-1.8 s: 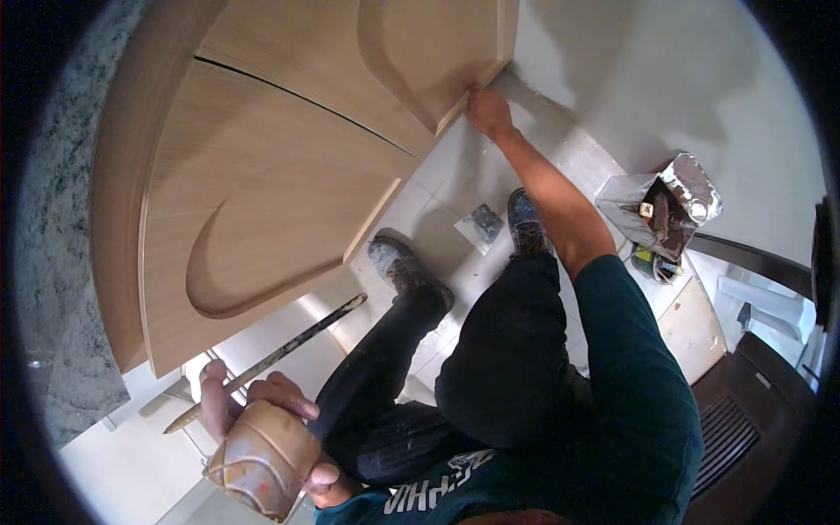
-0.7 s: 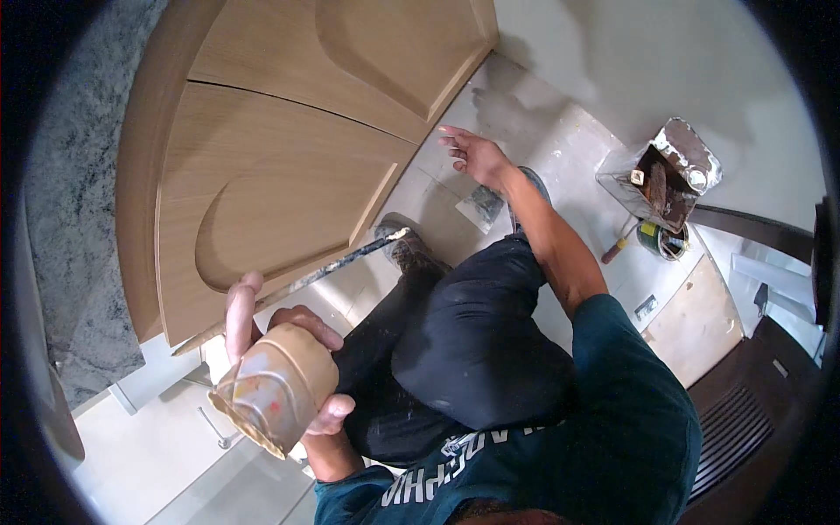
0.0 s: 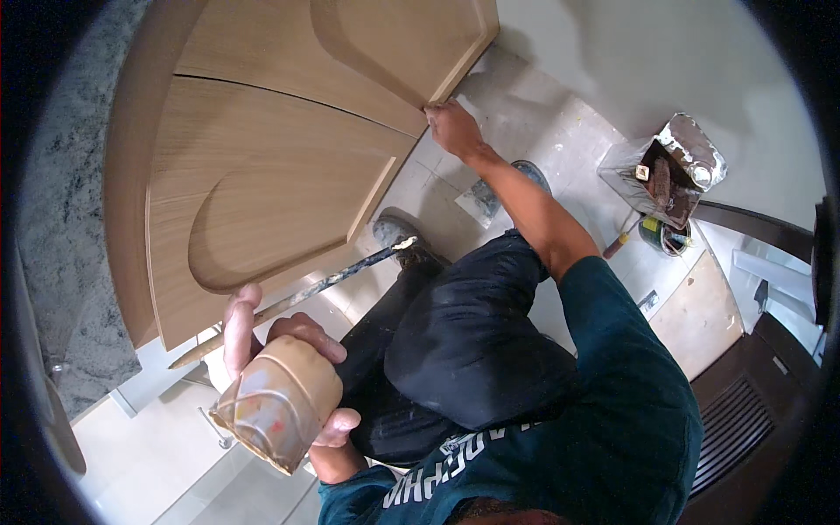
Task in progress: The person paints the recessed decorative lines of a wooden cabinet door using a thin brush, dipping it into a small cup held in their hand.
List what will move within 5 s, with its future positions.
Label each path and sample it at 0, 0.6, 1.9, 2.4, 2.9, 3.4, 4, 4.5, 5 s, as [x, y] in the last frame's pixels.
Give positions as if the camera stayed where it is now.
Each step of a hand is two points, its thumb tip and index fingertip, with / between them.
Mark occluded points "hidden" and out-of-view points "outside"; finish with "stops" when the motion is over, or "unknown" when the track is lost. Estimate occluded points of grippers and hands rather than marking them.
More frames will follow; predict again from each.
small plastic cup of tan paint: [278, 403] [287, 379] [304, 383] [303, 379] [292, 391] [317, 398] [337, 403] [323, 371] [335, 342]
thin paintbrush: [295, 298] [307, 278] [326, 275] [325, 279] [315, 293] [344, 294] [365, 291] [347, 261] [365, 244]
left hand: [368, 417]/[231, 290] [372, 397]/[257, 272] [400, 400]/[268, 260] [390, 398]/[273, 271] [375, 419]/[262, 282] [410, 432]/[282, 282] [424, 430]/[294, 279] [432, 386]/[306, 242] [424, 361]/[313, 231]
right hand: [438, 116]/[434, 112] [452, 107]/[444, 109] [450, 101]/[443, 103] [476, 64]/[469, 60] [463, 80]/[458, 75] [445, 102]/[441, 95] [439, 117]/[435, 116] [468, 110]/[454, 110] [430, 132]/[431, 115]

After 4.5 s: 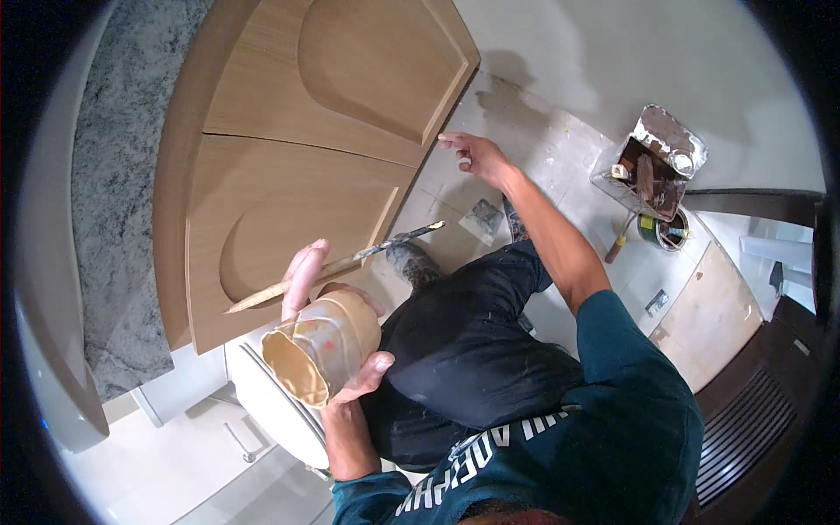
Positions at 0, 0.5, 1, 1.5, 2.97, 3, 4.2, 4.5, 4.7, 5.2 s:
small plastic cup of tan paint: [319, 348] [329, 328] [334, 316] [336, 315] [339, 328] [340, 328] [337, 335] [336, 335] [344, 328] [332, 344]
thin paintbrush: [336, 266] [351, 255] [362, 243] [364, 243] [366, 252] [366, 252] [363, 254] [362, 256] [373, 250] [352, 257]
left hand: [401, 359]/[309, 257] [395, 340]/[315, 249] [406, 329]/[301, 241] [411, 330]/[289, 243] [418, 346]/[301, 247] [417, 345]/[298, 248] [415, 347]/[312, 249] [414, 346]/[310, 250] [418, 347]/[315, 246] [407, 356]/[311, 247]
right hand: [454, 140]/[441, 142] [423, 165]/[424, 149] [422, 162]/[424, 147] [416, 166]/[422, 149] [398, 177]/[409, 144] [398, 178]/[408, 146] [403, 169]/[409, 149] [415, 164]/[421, 143] [411, 164]/[418, 143] [418, 177]/[422, 153]

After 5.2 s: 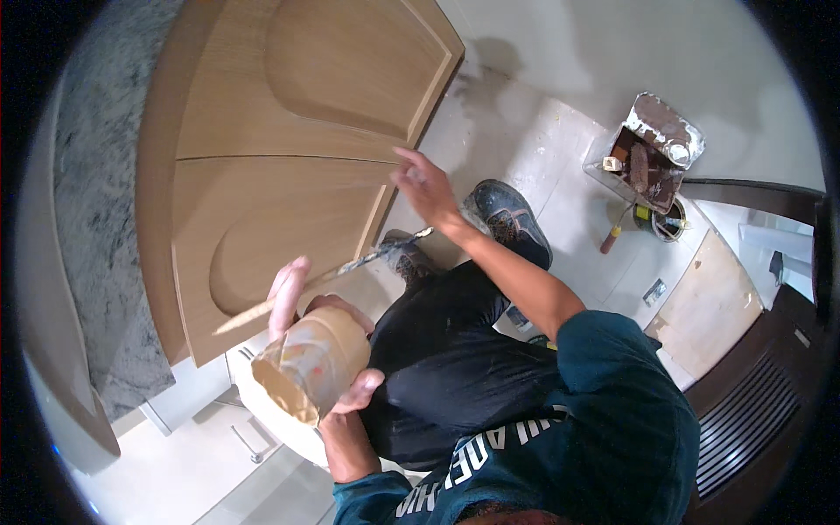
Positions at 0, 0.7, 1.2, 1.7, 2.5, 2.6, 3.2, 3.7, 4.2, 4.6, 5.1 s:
small plastic cup of tan paint: [311, 365] [273, 357] [269, 354] [260, 363] [275, 377] [292, 373] [291, 375] [298, 376] [283, 389] [286, 389] [331, 384]
thin paintbrush: [324, 278] [314, 276] [307, 274] [302, 277] [300, 299] [326, 286] [321, 291] [301, 301] [290, 316] [291, 316] [322, 321]
black rag: [639, 348] [639, 348] [624, 347] [643, 344] [638, 342] [638, 342] [620, 323] [467, 189] [459, 148] [444, 203] [583, 318]
small gray sandpaper piece: hidden hidden hidden hidden [562, 290] [580, 307] [576, 314] [571, 321] stops
left hand: [383, 375]/[286, 268] [323, 344]/[266, 291] [324, 342]/[262, 282] [323, 355]/[259, 286] [342, 371]/[260, 291] [345, 375]/[269, 293] [349, 371]/[274, 295] [363, 376]/[276, 288] [340, 394]/[260, 312] [344, 390]/[263, 308] [408, 384]/[323, 302]
right hand: [399, 178]/[402, 152] [669, 340]/[673, 334] [633, 345]/[639, 347] [612, 345]/[622, 332] [563, 290]/[571, 279] [594, 307]/[603, 296] [623, 326]/[629, 325] [453, 160]/[456, 151] [418, 136]/[413, 128] [438, 180]/[437, 174] [576, 281]/[590, 284]

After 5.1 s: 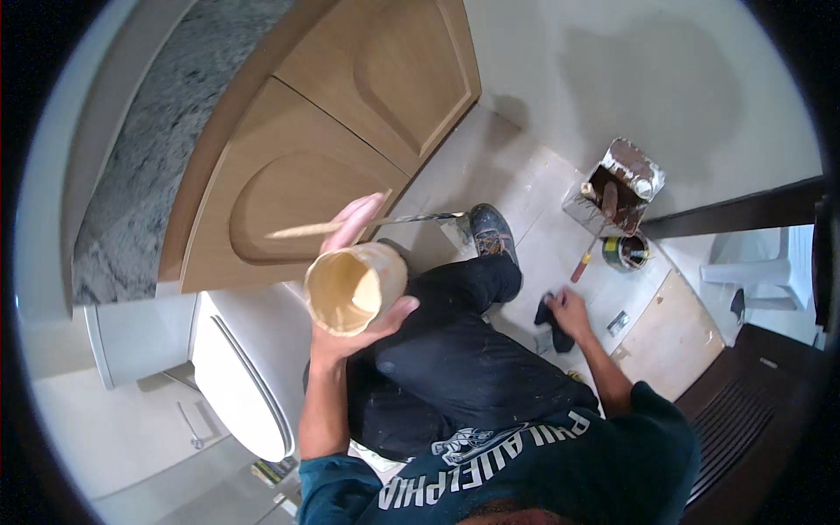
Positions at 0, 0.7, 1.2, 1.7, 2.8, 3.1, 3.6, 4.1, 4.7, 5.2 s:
small plastic cup of tan paint: [354, 287] [525, 226] [419, 170] [358, 197] [384, 201] [387, 202] [386, 201] [388, 203] [381, 193] [279, 206]
thin paintbrush: [367, 223] [519, 159] outside [443, 70] [406, 163] [403, 168] [403, 151] [401, 162] [391, 136] [488, 2]
left hand: [423, 300]/[375, 206] [551, 282]/[559, 177] [473, 215]/[434, 147] [396, 222]/[348, 173] [402, 229]/[374, 173] [401, 231]/[374, 172] [400, 229]/[369, 169] [399, 231]/[366, 170] [396, 224]/[362, 165] [329, 206]/[299, 185]
right hand: [548, 301]/[560, 305] [565, 147]/[535, 144] outside [447, 66]/[436, 58] [399, 190]/[385, 170] [399, 193]/[385, 172] [403, 181]/[389, 158] [399, 190]/[385, 170] [381, 158]/[381, 130] outside/[487, 6]

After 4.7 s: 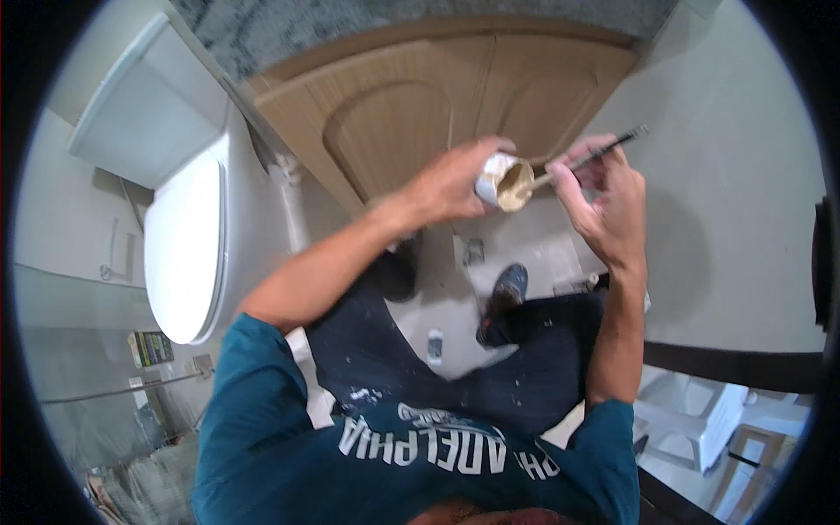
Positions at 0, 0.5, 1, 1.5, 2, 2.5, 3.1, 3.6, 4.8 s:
small plastic cup of tan paint: [505, 181] [441, 125] [476, 101] [512, 111] [492, 111] stops
thin paintbrush: [583, 161] [644, 132] [523, 192] [505, 183] [502, 178] stops
left hand: [495, 209]/[510, 154] [481, 159]/[462, 126] [505, 125]/[468, 79] [529, 137]/[501, 84] [511, 135]/[483, 84] [510, 137]/[482, 83] [513, 139]/[485, 87] stops
right hand: [565, 166]/[580, 154] [651, 132]/[642, 134] [528, 182]/[525, 182] [509, 170]/[501, 165] [509, 164]/[499, 154] [501, 165]/[493, 155] stops

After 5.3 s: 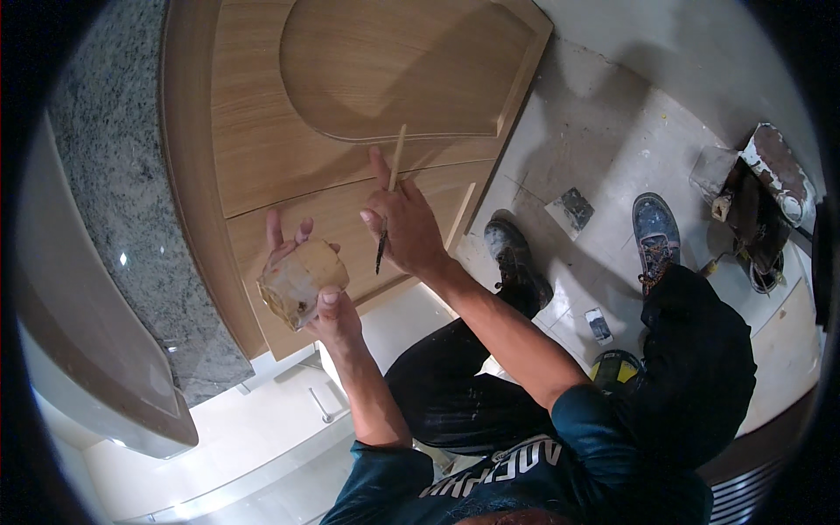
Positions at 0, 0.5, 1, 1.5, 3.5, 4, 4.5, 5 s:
small plastic cup of tan paint: [302, 282] [301, 286] [348, 249] [403, 248] [327, 240] [295, 273] stops
thin paintbrush: [390, 198] [394, 195] [512, 145] [388, 317] [491, 153] [423, 207] [409, 193] [404, 183]
left hand: [332, 290]/[284, 233] [332, 295]/[284, 236] [408, 253]/[358, 212] [428, 264]/[376, 224] [375, 243]/[320, 218] [331, 248]/[284, 233] stops
right hand: [363, 213]/[376, 207] [366, 211]/[382, 208] [514, 148]/[478, 126] [365, 319]/[377, 301] [466, 143]/[489, 137] [406, 203]/[409, 183] [390, 186]/[389, 168] [381, 177]/[379, 157]

